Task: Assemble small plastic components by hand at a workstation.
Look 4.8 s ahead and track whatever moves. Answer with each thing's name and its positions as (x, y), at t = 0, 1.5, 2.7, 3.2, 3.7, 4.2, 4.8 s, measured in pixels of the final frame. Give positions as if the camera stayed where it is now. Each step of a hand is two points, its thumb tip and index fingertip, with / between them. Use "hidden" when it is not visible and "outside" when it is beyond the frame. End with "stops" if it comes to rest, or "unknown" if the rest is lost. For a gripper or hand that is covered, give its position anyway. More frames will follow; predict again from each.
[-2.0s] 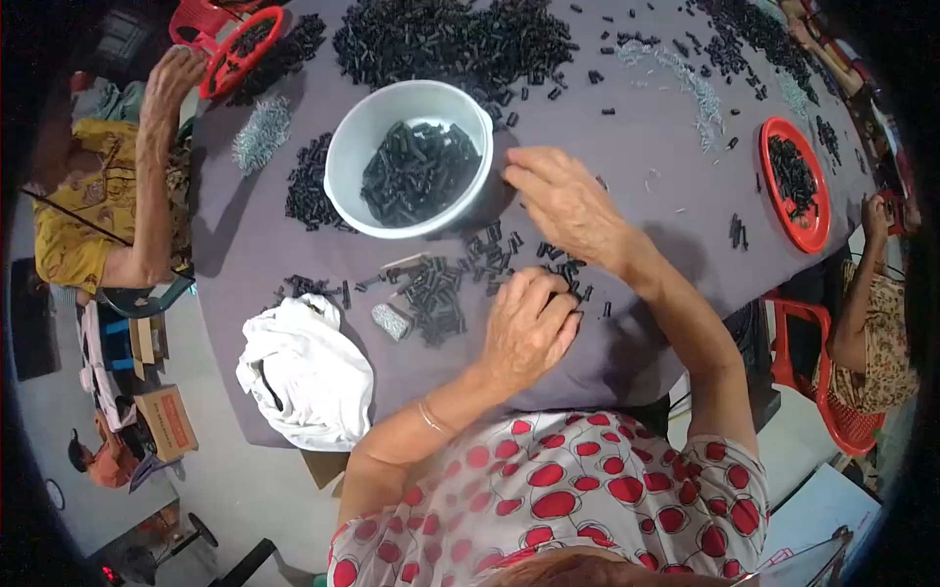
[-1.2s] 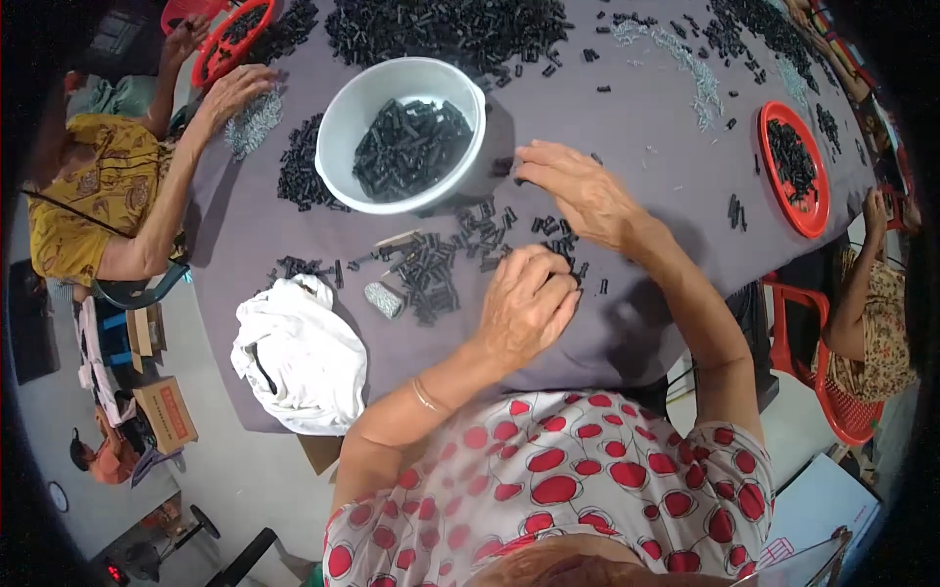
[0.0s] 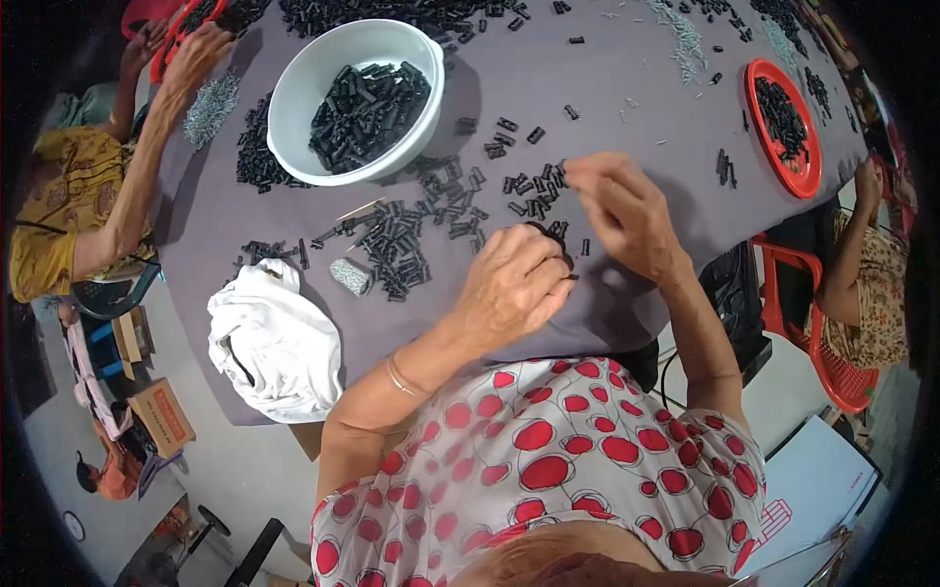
black plastic tube housing: (564, 172) (540, 223) (556, 254) (545, 251) (556, 233) (563, 245) (551, 235)
left hand: (561, 282)/(561, 273) (524, 226)/(533, 213) (536, 262)/(547, 260) (530, 251)/(542, 251) (544, 242)/(553, 227) (553, 251)/(559, 238) (541, 241)/(550, 233)
right hand: (589, 196)/(576, 183) (554, 245)/(556, 221) (581, 256)/(570, 237) (663, 143)/(663, 138) (605, 234)/(605, 223) (589, 250)/(582, 243) (643, 200)/(645, 187)

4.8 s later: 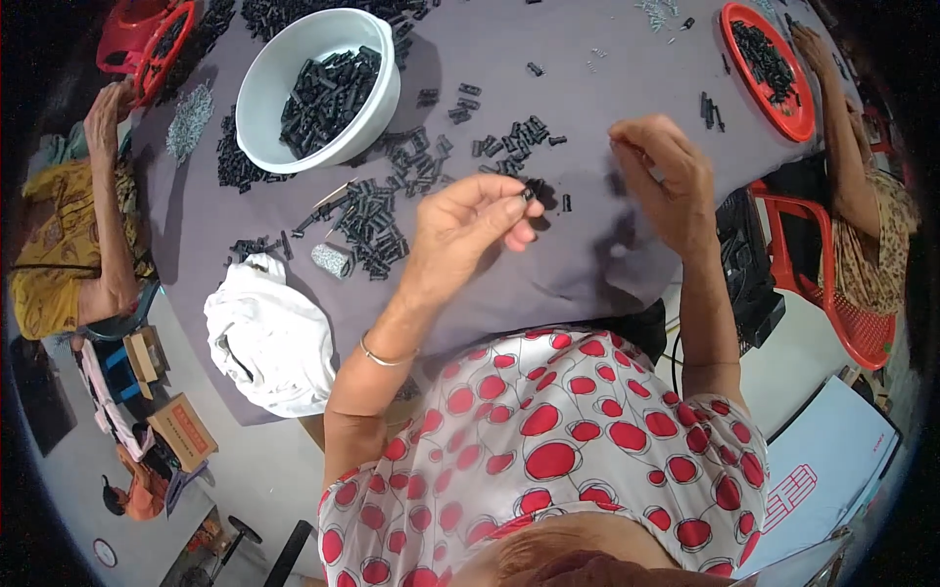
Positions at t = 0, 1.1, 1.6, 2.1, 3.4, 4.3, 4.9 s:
small black plastic pin: hidden (568, 158) (549, 186) (542, 184) hidden hidden hidden
right hand: (621, 148)/(621, 133) (574, 153)/(569, 144) (567, 187)/(560, 170) (555, 184)/(553, 166) (531, 209)/(527, 171) (524, 216)/(524, 180) (524, 225)/(524, 191)

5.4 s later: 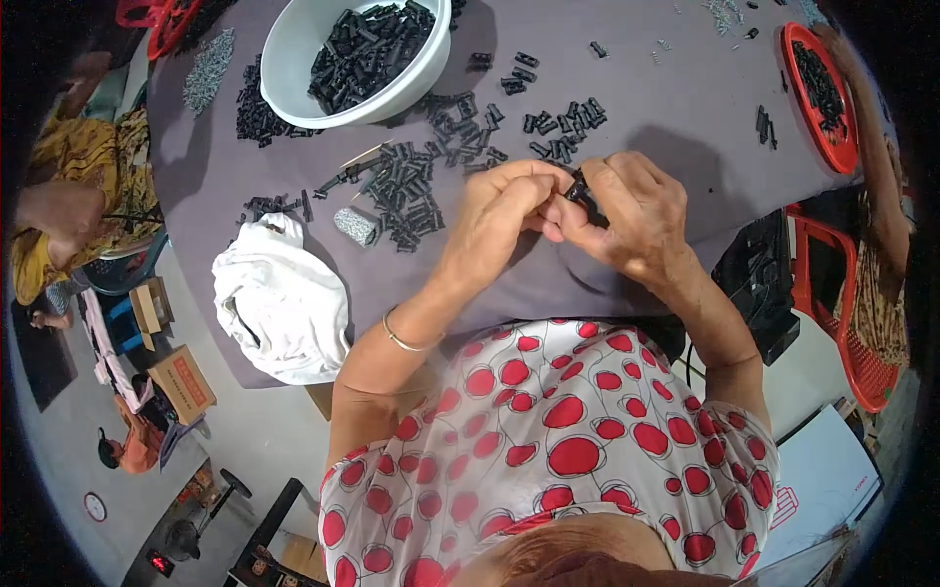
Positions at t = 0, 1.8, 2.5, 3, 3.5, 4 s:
black plastic tube housing: (524, 59) (524, 59) (568, 113) (585, 192) (568, 173) (562, 170)
left hand: (536, 175)/(566, 188) (586, 211)/(580, 207) (565, 173)/(557, 157) (569, 195)/(576, 189) (555, 183)/(564, 176) (555, 179)/(559, 165)
right hand: (570, 203)/(585, 177) (544, 26)/(533, 12) (577, 124)/(572, 99) (598, 203)/(599, 185) (632, 62)/(628, 54) (624, 77)/(621, 66)

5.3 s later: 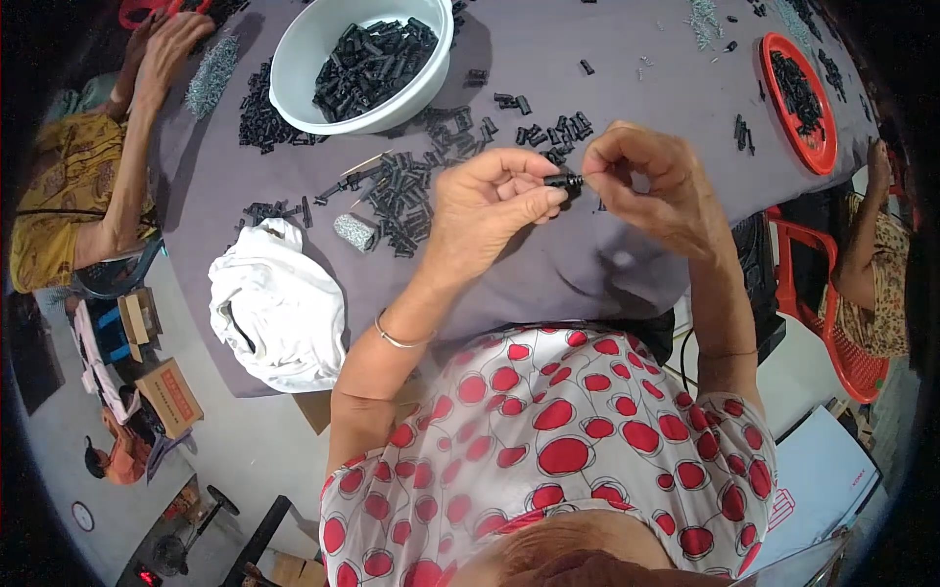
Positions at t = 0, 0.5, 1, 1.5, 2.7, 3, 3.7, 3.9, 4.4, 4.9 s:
black plastic tube housing: (560, 181) (556, 183) (563, 200) (564, 208) (557, 171) (559, 170) (563, 181) (561, 181) (552, 170) (547, 167)
small black plastic pin: hidden hidden hidden hidden (582, 160) (575, 166) (569, 180) (566, 180) hidden hidden
left hand: (556, 194)/(552, 169) (554, 196)/(547, 172) (551, 207)/(557, 189) (547, 207)/(562, 205) (543, 176)/(552, 172) (544, 172)/(552, 171) (550, 184)/(553, 185) (549, 184)/(552, 188) (538, 172)/(550, 179) (529, 169)/(549, 169)
right hand: (598, 179)/(597, 171) (585, 176)/(585, 170) (584, 205)/(565, 185) (596, 167)/(590, 146) (599, 166)/(597, 154) (591, 172)/(592, 159) (589, 183)/(588, 175) (584, 187)/(582, 177) (567, 191)/(560, 159) (549, 192)/(556, 141)

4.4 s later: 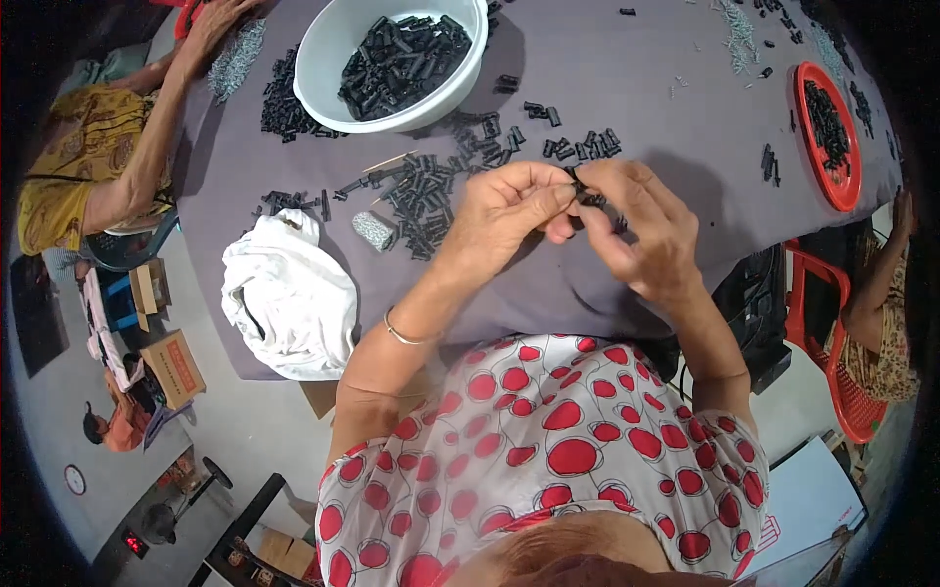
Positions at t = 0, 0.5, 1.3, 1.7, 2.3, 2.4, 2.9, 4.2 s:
black plastic tube housing: (577, 186) (574, 183) (571, 194) (570, 195) (590, 200) (588, 201) hidden hidden
left hand: (563, 187)/(574, 193) (554, 183)/(574, 185) (560, 195)/(566, 199) (553, 187)/(566, 193) (548, 177)/(563, 175) (554, 184)/(565, 181) (583, 203)/(589, 214) (608, 255)/(597, 232)
right hand: (590, 208)/(586, 176) (572, 207)/(585, 159) (568, 219)/(576, 178) (569, 212)/(585, 186) (584, 210)/(603, 195) (584, 214)/(602, 196) (607, 214)/(602, 195) (495, 25)/outside

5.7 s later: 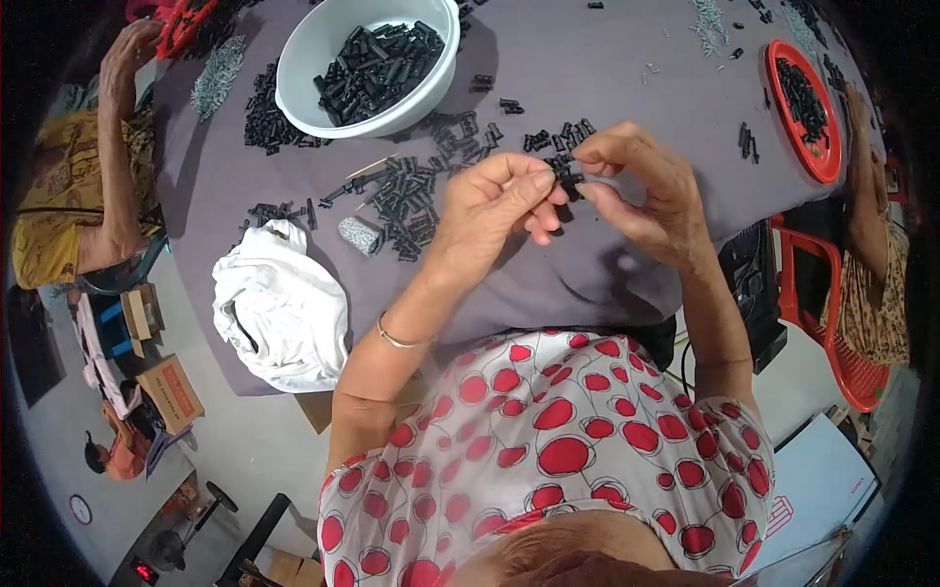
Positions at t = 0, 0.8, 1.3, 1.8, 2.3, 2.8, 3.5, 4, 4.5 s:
black plastic tube housing: (560, 176) (561, 205) (541, 166) (555, 167) (563, 180) (563, 177) (526, 152) (536, 156) (563, 176)
small black plastic pin: hidden hidden hidden hidden hidden hidden (571, 190) (577, 176) (583, 160)
left hand: (541, 173)/(551, 179) (548, 208)/(557, 203) (527, 171)/(538, 169) (541, 172)/(549, 171) (553, 186)/(557, 183) (550, 179)/(559, 178) (510, 149)/(523, 153) (521, 157)/(533, 158) (547, 178)/(556, 178)
right hand: (593, 185)/(589, 155) (631, 142)/(633, 126) (643, 82)/(650, 78) (633, 124)/(635, 116) (597, 186)/(599, 178) (609, 175)/(606, 160) (584, 204)/(579, 184) (579, 202)/(567, 179) (590, 170)/(586, 152)

